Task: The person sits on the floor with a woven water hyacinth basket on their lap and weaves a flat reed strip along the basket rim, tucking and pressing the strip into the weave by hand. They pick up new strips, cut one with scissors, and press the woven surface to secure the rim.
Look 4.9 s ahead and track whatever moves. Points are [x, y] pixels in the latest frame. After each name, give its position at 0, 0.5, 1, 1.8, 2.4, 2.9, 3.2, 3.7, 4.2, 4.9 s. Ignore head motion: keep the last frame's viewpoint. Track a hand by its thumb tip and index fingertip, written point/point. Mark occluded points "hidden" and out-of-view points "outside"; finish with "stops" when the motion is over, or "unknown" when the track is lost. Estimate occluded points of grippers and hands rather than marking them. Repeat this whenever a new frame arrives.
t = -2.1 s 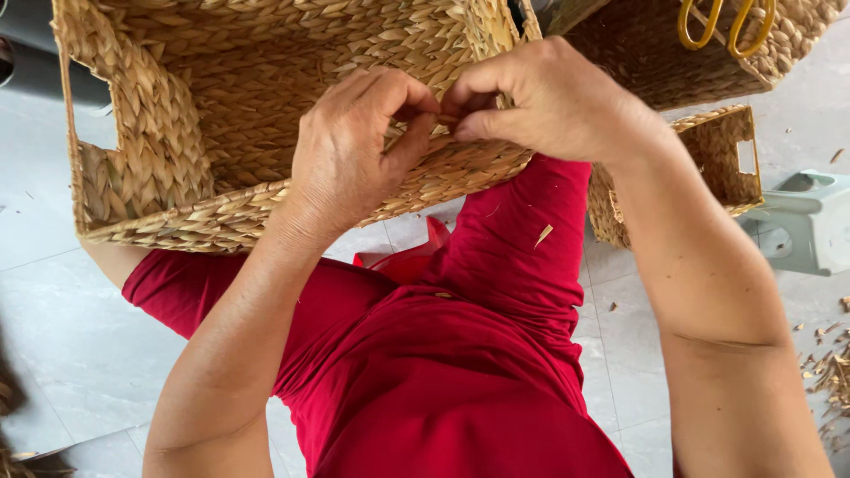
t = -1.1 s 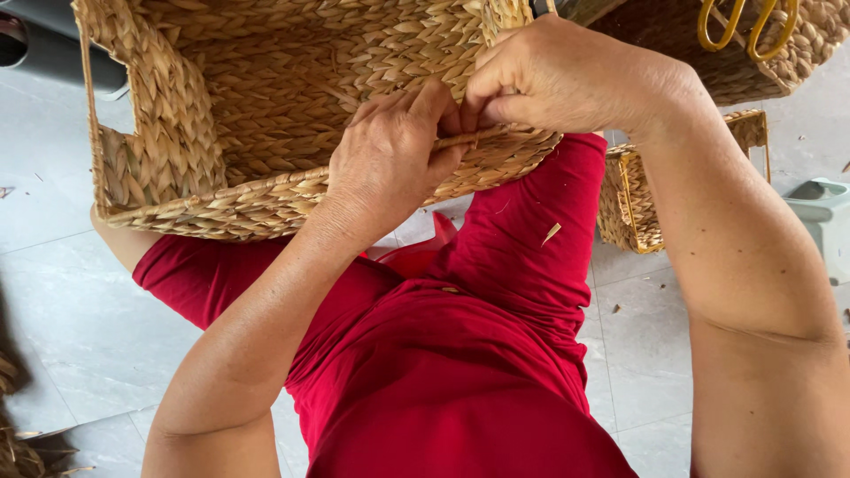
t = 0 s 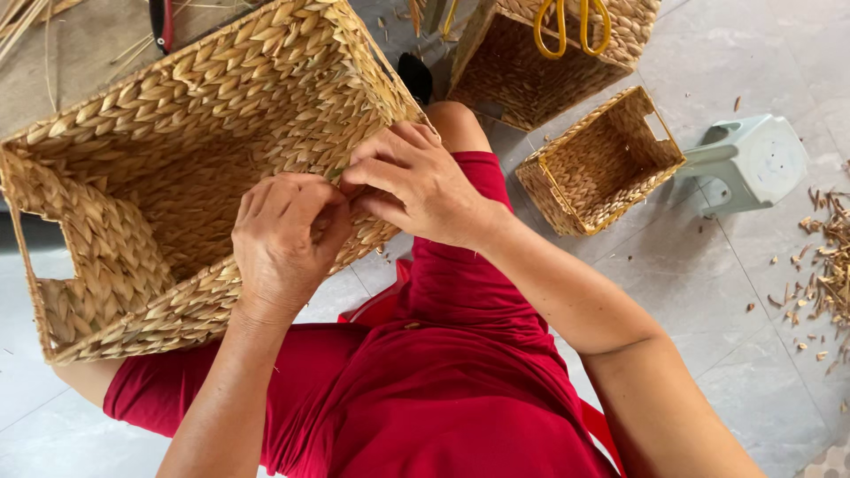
large woven water hyacinth basket: [219, 179] [230, 182] [252, 170] [255, 166] [240, 177] [255, 164] [250, 168] [236, 167] [212, 119] [307, 206]
left hand: [340, 207]/[332, 202] [353, 204]/[340, 189] [353, 193]/[362, 181] [356, 159]/[363, 151] [370, 204]/[356, 203] [303, 236]/[277, 233] [218, 257]/[179, 287] [56, 252]/[64, 254] [37, 312]/[2, 254] [52, 306]/[91, 241]
right hand: [362, 202]/[351, 181] [363, 200]/[363, 195] [389, 181]/[386, 172] [418, 174]/[425, 130] [415, 174]/[409, 154] [348, 202]/[358, 186] [313, 240]/[294, 187] [316, 129]/[312, 86] [486, 47]/[473, 58] [530, 49]/[471, 63]

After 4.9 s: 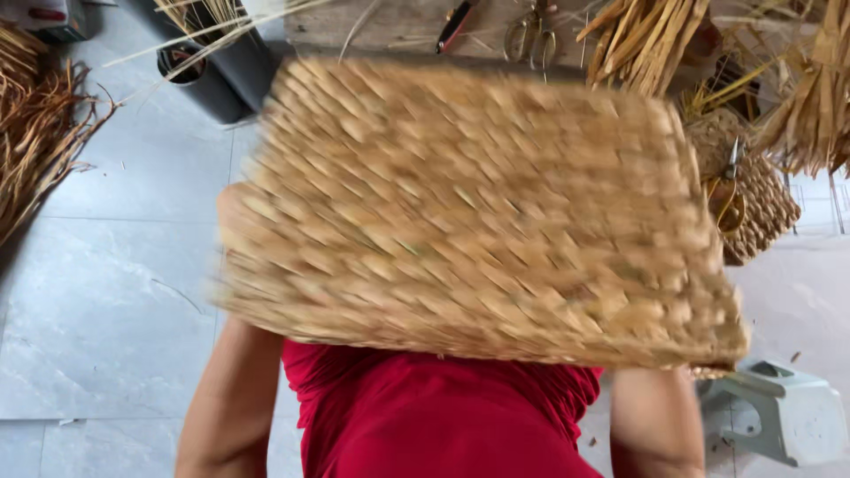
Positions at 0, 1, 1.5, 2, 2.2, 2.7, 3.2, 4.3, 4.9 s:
large woven water hyacinth basket: [478, 212] [468, 206] [482, 203] [488, 198] [494, 193] [491, 197] [490, 193] [489, 198] [454, 200]
left hand: [285, 165]/[321, 141] [294, 125]/[327, 110] unknown
right hand: [705, 209]/[653, 193] [634, 161]/[590, 152] [627, 161]/[587, 151] [621, 159]/[581, 149] [620, 157]/[582, 147] [618, 160]/[582, 149] [614, 160]/[580, 147] [611, 169]/[582, 154] [740, 223]/[740, 212]

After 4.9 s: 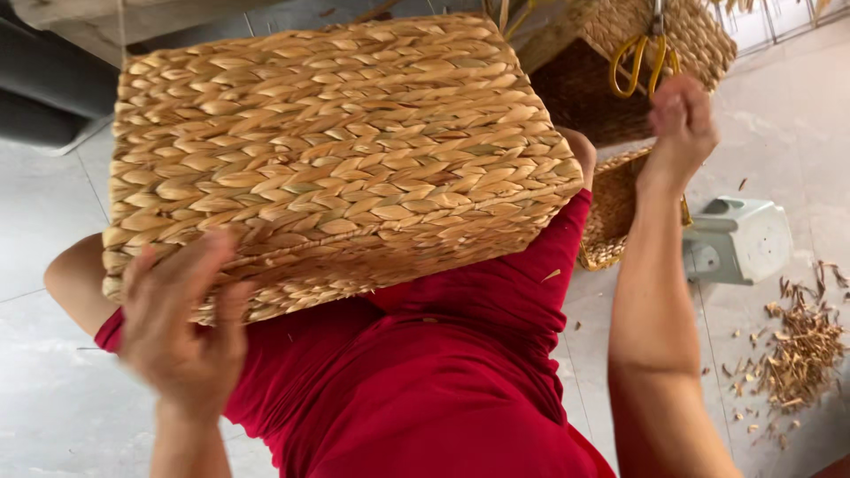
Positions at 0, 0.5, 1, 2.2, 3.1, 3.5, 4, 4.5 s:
large woven water hyacinth basket: [339, 166] [360, 162] [366, 160] [363, 155] [350, 150] [325, 118] [340, 116] [328, 99]
yellow-handled scissors: [648, 50] [654, 105] [663, 179] [439, 233] [604, 137] [567, 115] [540, 118] [518, 112]
left hand: [247, 271]/[227, 246] [299, 230]/[288, 214] [292, 212]/[276, 214] [309, 194]/[301, 198] [122, 239]/[115, 167] [156, 232]/[111, 155] [192, 232]/[156, 167] [196, 220]/[133, 151]

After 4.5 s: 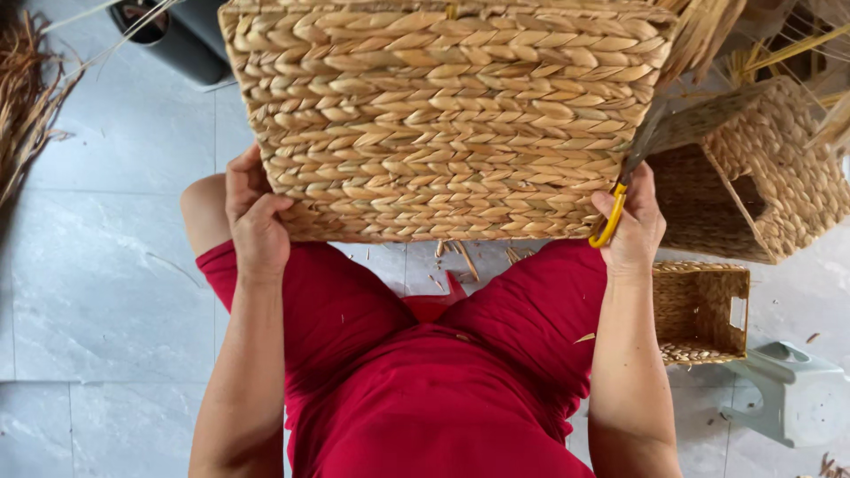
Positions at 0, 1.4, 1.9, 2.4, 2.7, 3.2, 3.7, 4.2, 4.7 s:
large woven water hyacinth basket: [445, 119] [452, 125] [461, 90] [506, 57] [511, 116] [482, 136] [484, 136] [486, 133] [484, 129]
yellow-handled scissors: [620, 190] [774, 187] [776, 189] stops
left hand: [289, 186]/[263, 110] [413, 232]/[412, 186] [447, 205]/[459, 165] [206, 230]/[173, 207] [415, 214]/[417, 176] [440, 239]/[449, 188] [448, 242]/[453, 189] [462, 241]/[467, 171] [466, 240]/[468, 160]
right hand: [590, 182]/[625, 123] [789, 129]/[804, 130] unknown

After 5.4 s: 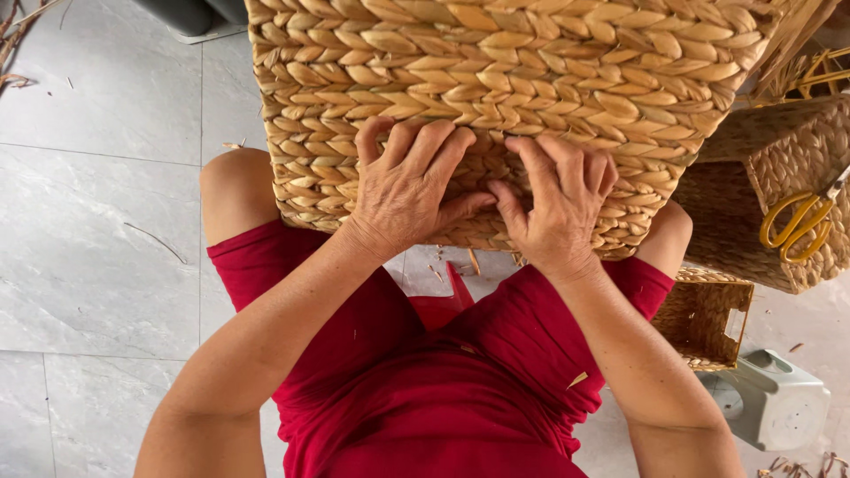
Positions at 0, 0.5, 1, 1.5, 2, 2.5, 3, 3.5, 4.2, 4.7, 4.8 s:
left hand: [493, 194]/[466, 128] [507, 178]/[469, 114] [506, 175]/[472, 105] [503, 167]/[465, 91] [500, 151]/[463, 75] [495, 148]/[463, 66] [503, 136]/[468, 74] [499, 116]/[460, 52] [487, 89]/[459, 33] [479, 88]/[453, 26] [480, 81]/[452, 21]
right hand: [493, 178]/[516, 139] [501, 179]/[516, 132] [497, 175]/[517, 122] [489, 163]/[519, 109] [499, 149]/[524, 100] [494, 137]/[528, 86] [496, 144]/[521, 94] [491, 135]/[524, 75] [500, 117]/[540, 64] [503, 112]/[542, 52] [507, 107]/[538, 46]

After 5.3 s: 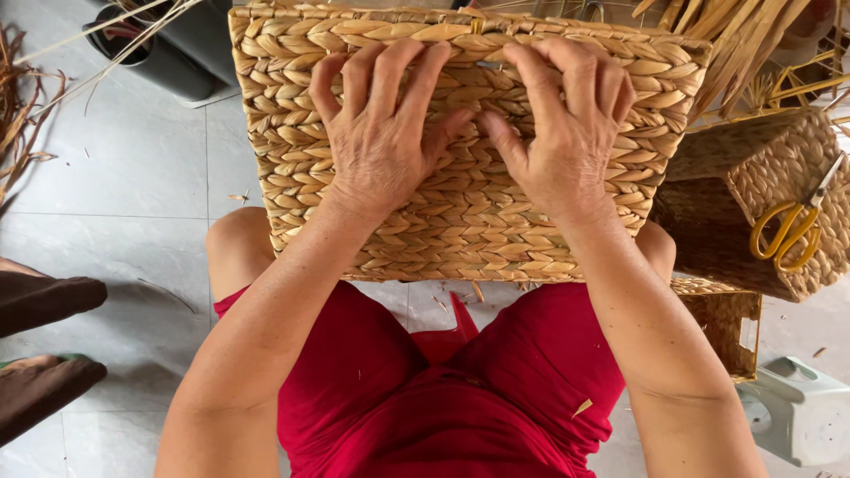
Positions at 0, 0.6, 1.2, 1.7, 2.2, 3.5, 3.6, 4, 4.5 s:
large woven water hyacinth basket: [465, 143] [473, 146] [453, 159] [444, 190] [422, 173] [421, 157] [422, 156] [417, 150] [420, 147]
left hand: [461, 110]/[433, 58] [388, 126]/[362, 51] [270, 52]/[253, 22] [277, 194]/[229, 147] unknown
right hand: [489, 122]/[516, 61] [574, 122]/[646, 43] [666, 107]/[654, 84] [603, 247]/[630, 220] [510, 284]/[521, 253] [506, 251]/[537, 216] [505, 244]/[551, 200] [511, 218]/[547, 183] [514, 200]/[567, 155]

